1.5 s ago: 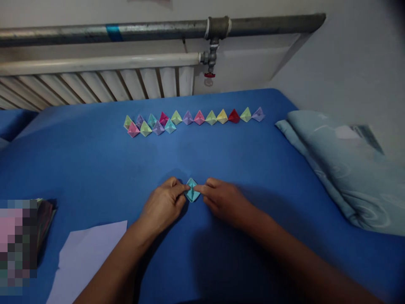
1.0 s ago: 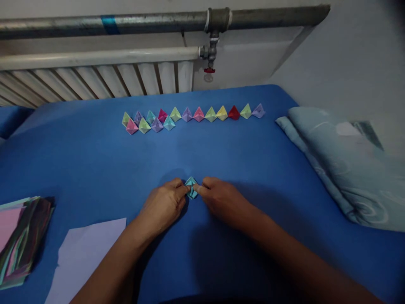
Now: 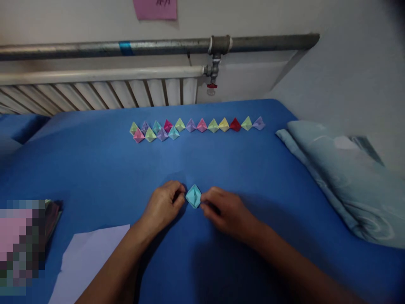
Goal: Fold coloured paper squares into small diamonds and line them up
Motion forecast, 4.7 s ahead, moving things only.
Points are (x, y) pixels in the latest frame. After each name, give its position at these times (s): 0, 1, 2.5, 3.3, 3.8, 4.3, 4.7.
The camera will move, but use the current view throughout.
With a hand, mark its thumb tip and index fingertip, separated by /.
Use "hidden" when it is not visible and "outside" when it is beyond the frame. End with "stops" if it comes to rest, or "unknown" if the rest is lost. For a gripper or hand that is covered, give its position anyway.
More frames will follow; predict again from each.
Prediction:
turquoise folded paper diamond: (194, 196) (191, 152) (153, 195) (111, 203) stops
loose lavender paper sheet: (90, 267) (90, 267) (90, 267) (104, 267) (111, 273) (89, 272) (70, 272)
left hand: (181, 194)/(185, 195) (182, 189)/(186, 192) (147, 251)/(155, 242) (96, 245)/(73, 235) (77, 272)/(59, 249) unknown
right hand: (204, 204)/(201, 206) (194, 159)/(192, 162) (160, 208)/(154, 210) (151, 206)/(141, 201) (168, 217)/(162, 212) (174, 214)/(164, 213) (171, 217)/(162, 215)

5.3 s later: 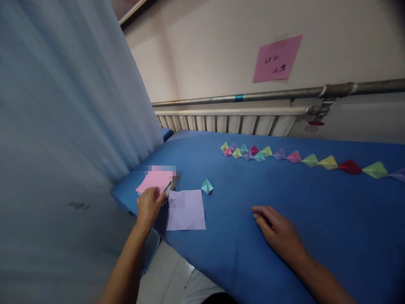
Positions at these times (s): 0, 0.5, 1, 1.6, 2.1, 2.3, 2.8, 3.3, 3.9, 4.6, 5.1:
pink paper square: (156, 180) (155, 180) (150, 180) (194, 208) (317, 288) outside outside outside (296, 279) (300, 280) (295, 280)
left hand: (163, 192)/(159, 190) (162, 190)/(158, 191) (153, 187)/(154, 189) (175, 197)/(179, 192) (266, 260)/(268, 265) outside outside (256, 301)/(268, 289) (251, 276)/(250, 272) (278, 299)/(295, 289) outside/(274, 286)
right hand: (256, 213)/(249, 211) (256, 212)/(249, 212) (256, 213)/(249, 212) (252, 222)/(246, 215) (322, 292)/(315, 253) outside outside outside outside outside outside

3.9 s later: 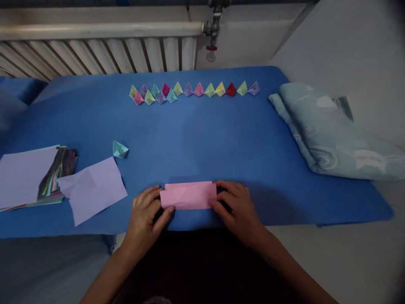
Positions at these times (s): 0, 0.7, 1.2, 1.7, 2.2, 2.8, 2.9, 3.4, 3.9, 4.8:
pink paper square: (188, 196) (191, 195) (190, 195) (189, 197) (188, 197) (184, 195) (185, 193) (182, 188) stops
left hand: (170, 207)/(170, 205) (187, 210)/(197, 196) (183, 229)/(187, 203) (176, 220)/(180, 204) (186, 216)/(191, 207) (187, 214)/(193, 210) (187, 213)/(193, 209) (186, 204)/(188, 201) (185, 200)/(184, 200) (184, 207)/(189, 201)
right hand: (213, 199)/(213, 204) (213, 194)/(216, 203) (213, 195)/(215, 203) (209, 191)/(202, 178) (205, 192)/(203, 190) (214, 207)/(204, 203) (212, 204)/(203, 201) (208, 195)/(206, 197) (208, 193)/(209, 197) (207, 197)/(208, 202)

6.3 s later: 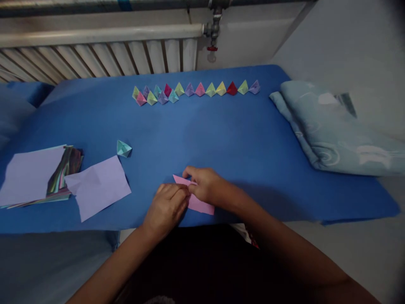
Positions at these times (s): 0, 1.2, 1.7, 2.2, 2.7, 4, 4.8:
pink paper square: (195, 197) (196, 193) (194, 188) (194, 189) (194, 189) (197, 149) (205, 131)
left hand: (188, 196)/(192, 195) (196, 207)/(197, 201) (193, 198)/(193, 201) (190, 198)/(192, 198) (192, 200)/(197, 187) (188, 154)/(186, 152) (196, 128)/(194, 135)
right hand: (191, 186)/(183, 182) (217, 194)/(210, 193) (211, 189)/(212, 191) (210, 189)/(214, 188) (205, 190)/(205, 180) (208, 159)/(212, 166) (212, 119)/(208, 119)

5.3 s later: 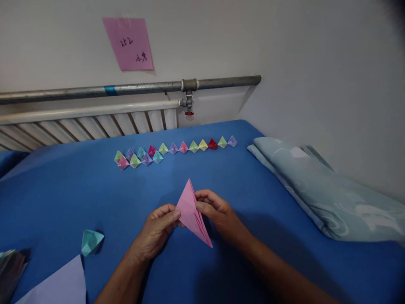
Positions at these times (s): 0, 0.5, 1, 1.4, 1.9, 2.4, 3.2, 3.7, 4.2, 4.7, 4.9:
pink paper square: (192, 213) (195, 216) (195, 220) (191, 209) (185, 216) (184, 223) (182, 221) (181, 221) (179, 222) (180, 226) (182, 222)
left hand: (181, 210)/(180, 217) (183, 213)/(182, 221) (185, 213)/(184, 208) (193, 223)/(182, 195) (182, 220)/(180, 199) (176, 219)/(180, 206) (177, 218)/(176, 205) (175, 219)/(177, 205) (175, 216)/(177, 206) (176, 220)/(180, 205) (182, 219)/(178, 200)
right hand: (196, 203)/(191, 199) (197, 210)/(194, 205) (192, 217)/(191, 208) (196, 210)/(199, 215) (188, 214)/(191, 221) (189, 216)/(186, 217) (193, 212)/(181, 207) (193, 213)/(180, 210) (193, 214)/(178, 210) (190, 218)/(175, 211) (193, 215)/(177, 209)

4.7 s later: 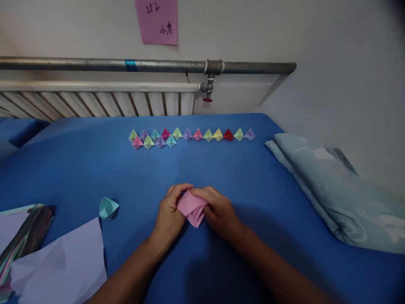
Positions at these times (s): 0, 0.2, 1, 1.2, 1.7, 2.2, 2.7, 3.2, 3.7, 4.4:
pink paper square: (192, 207) (194, 204) (194, 204) (190, 202) (190, 203) (192, 205) (193, 204) (192, 209) (191, 221) (193, 217)
left hand: (188, 201)/(193, 189) (195, 200)/(192, 183) (192, 190)/(191, 192) (190, 188)/(186, 191) (192, 189)/(187, 196) (193, 192)/(189, 198) (193, 191)/(185, 203) (194, 194)/(190, 201) (195, 197)/(189, 205) (198, 209)/(183, 216)
right hand: (202, 201)/(189, 192) (205, 199)/(191, 191) (204, 201)/(196, 189) (202, 201)/(195, 188) (194, 200)/(197, 208) (196, 198)/(199, 207) (194, 197)/(197, 202) (193, 210)/(194, 205) (191, 206)/(197, 215) (195, 205)/(197, 206)

